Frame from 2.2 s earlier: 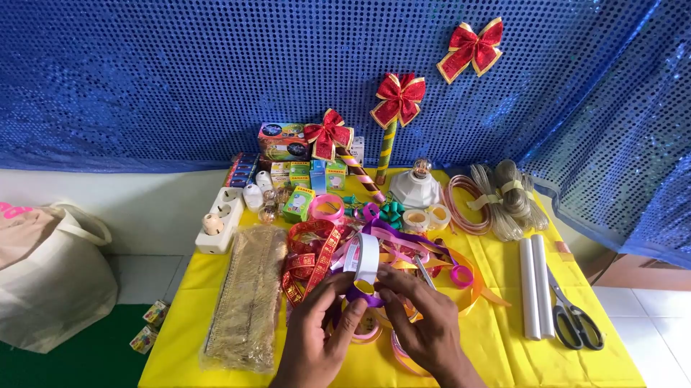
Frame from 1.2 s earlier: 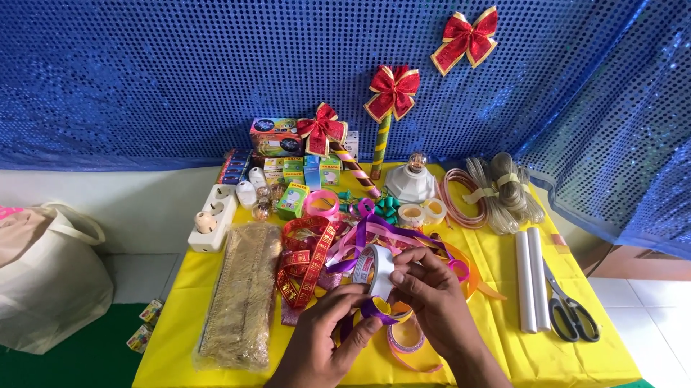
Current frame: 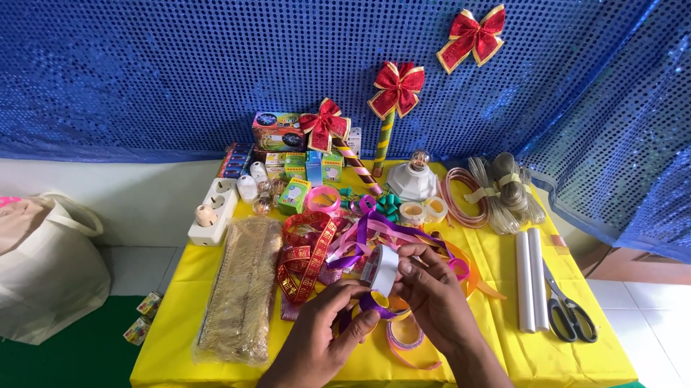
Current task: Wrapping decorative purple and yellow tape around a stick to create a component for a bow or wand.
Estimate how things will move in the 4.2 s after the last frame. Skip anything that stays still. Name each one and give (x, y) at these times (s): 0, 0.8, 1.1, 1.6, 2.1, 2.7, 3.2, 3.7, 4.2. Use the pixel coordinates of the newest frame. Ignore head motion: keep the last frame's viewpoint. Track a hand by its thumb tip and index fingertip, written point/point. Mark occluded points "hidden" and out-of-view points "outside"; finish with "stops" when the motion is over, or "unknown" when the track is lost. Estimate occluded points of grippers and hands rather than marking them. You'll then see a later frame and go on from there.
purple and yellow striped stick: (369, 306) (366, 303) (367, 304) (367, 303) (361, 299) (346, 291) (337, 285) (330, 283) (338, 285)
white double-sided tape roll: (381, 269) (375, 265) (374, 263) (374, 262) (368, 264) (363, 264) (356, 264) (351, 263) (360, 264)
left hand: (377, 314)/(377, 295) (373, 313)/(374, 290) (374, 312)/(377, 289) (373, 313)/(376, 290) (369, 307)/(370, 291) (350, 299)/(355, 266) (342, 297)/(349, 280) (336, 293)/(343, 287) (342, 296)/(351, 282)
right hand: (403, 266)/(401, 256) (384, 278)/(395, 255) (382, 280)/(394, 257) (381, 283)/(394, 256) (381, 285)/(387, 254) (416, 249)/(409, 249) (431, 251)/(430, 246) (448, 259)/(443, 248) (424, 274)/(431, 256)

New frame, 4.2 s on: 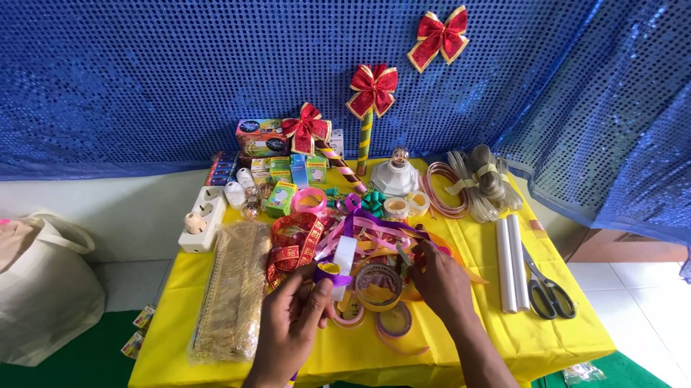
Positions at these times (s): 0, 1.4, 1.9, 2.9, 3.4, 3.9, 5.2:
purple and yellow striped stick: (324, 279) (326, 278) (338, 286) stops
metal cutter blade: (405, 258) (370, 282) (371, 284) (371, 280) (368, 277) stops
left hand: (328, 288)/(337, 275) (327, 288)/(334, 266) (342, 292)/(348, 285) (347, 292)/(354, 281) (343, 291)/(348, 278) (340, 288)/(344, 278) (344, 290)/(347, 284)
right hand: (412, 266)/(417, 248) (381, 293)/(377, 291) (379, 293)/(374, 293) (378, 284)/(380, 293) (380, 279)/(378, 289) (371, 289)/(376, 293) (372, 281)/(379, 289)

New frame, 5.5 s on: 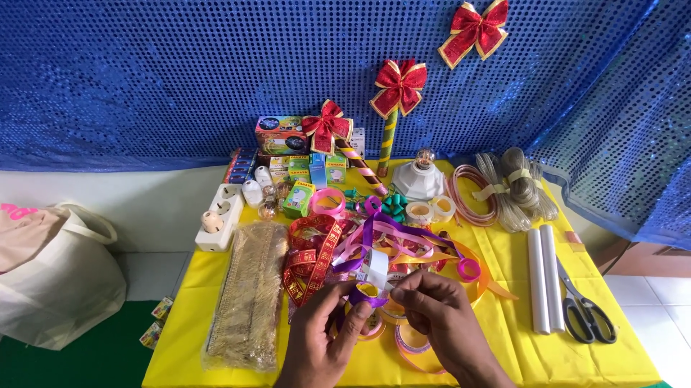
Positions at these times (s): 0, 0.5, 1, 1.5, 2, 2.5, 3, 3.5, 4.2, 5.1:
purple and yellow striped stick: (363, 297) (361, 296) (361, 295) (349, 290) (341, 286) (341, 286) (340, 332) (333, 333) (333, 334) (376, 314)
white double-sided tape roll: (375, 269) (373, 268) (374, 268) (368, 269) (358, 269) (356, 270) (384, 294) (483, 228) (498, 246) (498, 246)
metal cutter blade: (387, 286) (378, 276) (380, 271) (444, 234) (461, 234) (444, 222) stops
left hand: (367, 307)/(370, 293) (364, 305)/(366, 283) (365, 307)/(366, 289) (353, 301)/(361, 283) (345, 296)/(351, 285) (345, 295)/(352, 288) (345, 302)/(361, 297) (341, 295)/(359, 288) (342, 291)/(358, 294) (381, 318)/(388, 299)
right hand: (393, 292)/(400, 302) (391, 289)/(396, 298) (391, 284)/(393, 292) (450, 251)/(449, 253) (473, 247)/(470, 249) (460, 227)/(461, 217) (400, 279)/(391, 274) (495, 227)/(502, 224) (406, 261)/(412, 250) (395, 303)/(389, 294)

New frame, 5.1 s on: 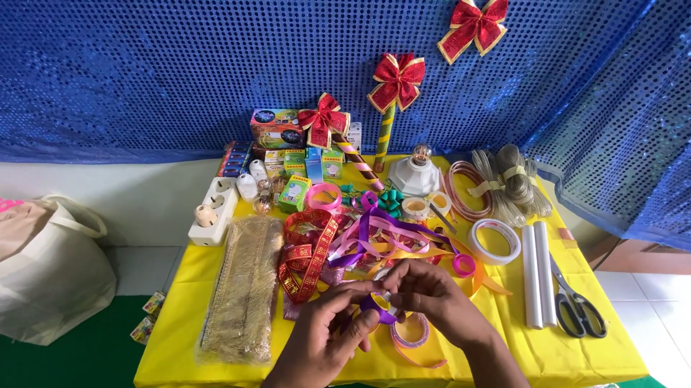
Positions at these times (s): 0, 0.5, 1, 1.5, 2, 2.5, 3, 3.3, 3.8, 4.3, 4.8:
purple and yellow striped stick: (373, 309) (337, 326) (339, 323) (337, 323) (340, 330) (339, 327) (337, 325) (339, 326) (326, 326) (349, 284) (347, 284)
left hand: (378, 313)/(385, 294) (350, 286)/(364, 299) (350, 282)/(359, 295) (349, 282)/(359, 288) (356, 292)/(364, 291) (353, 287)/(363, 297) (350, 285)/(361, 290) (352, 287)/(361, 292) (336, 282)/(351, 277) (355, 294)/(361, 269) (353, 290)/(351, 261)
right hand: (391, 299)/(385, 289) (396, 288)/(402, 280) (380, 278)/(386, 274) (372, 284)/(380, 285) (380, 286)/(388, 282) (379, 286)/(381, 283) (376, 287)/(381, 283) (379, 283)/(384, 275) (378, 280)/(388, 279) (379, 282)/(390, 281) (373, 289)/(387, 286)

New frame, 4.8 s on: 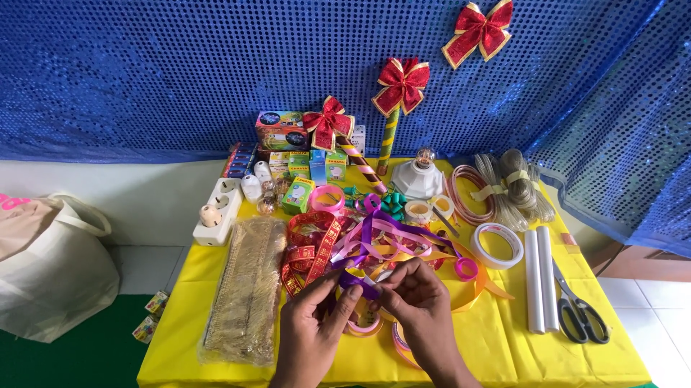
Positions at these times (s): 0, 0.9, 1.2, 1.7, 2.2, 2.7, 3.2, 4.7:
left hand: (356, 291)/(355, 262) (357, 292)/(359, 286) (357, 292)/(361, 285) (358, 293)/(360, 285) (360, 292)/(360, 277) (357, 291)/(358, 281) (356, 291)/(358, 278) (359, 292)/(363, 286)
right hand: (376, 291)/(390, 288) (375, 295)/(390, 294) (375, 297)/(390, 294) (371, 299)/(388, 297) (370, 303)/(387, 299) (370, 302)/(386, 298) (367, 303)/(380, 295) (370, 297)/(379, 288)

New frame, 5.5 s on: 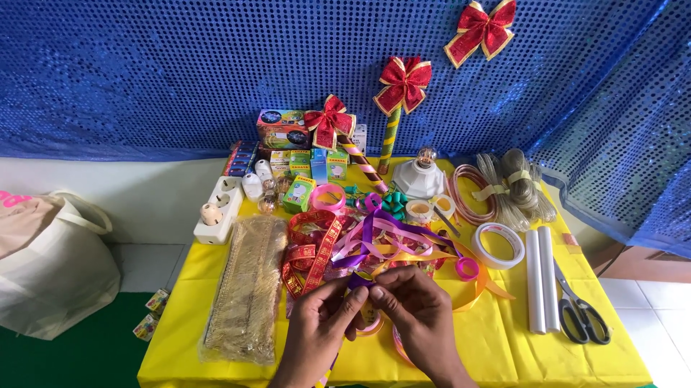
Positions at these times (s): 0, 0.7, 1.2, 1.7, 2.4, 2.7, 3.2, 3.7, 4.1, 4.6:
purple and yellow striped stick: (356, 287) (350, 320) (356, 283) (358, 287) (361, 286) (359, 286) (356, 284) (357, 284) (347, 322) (346, 317)
left hand: (364, 292)/(370, 295) (361, 289)/(371, 292) (357, 290)/(366, 281) (365, 294)/(369, 274) (360, 290)/(365, 276) (364, 293)/(369, 273) (355, 287)/(362, 280) (356, 287)/(363, 281) (357, 289)/(365, 278) (354, 290)/(356, 279)
right hand: (374, 295)/(378, 285) (373, 294)/(377, 279) (372, 289)/(371, 288) (374, 289)/(376, 301) (370, 293)/(375, 303) (375, 291)/(374, 302) (374, 291)/(374, 300) (367, 294)/(370, 299) (373, 290)/(373, 296) (384, 292)/(368, 303)

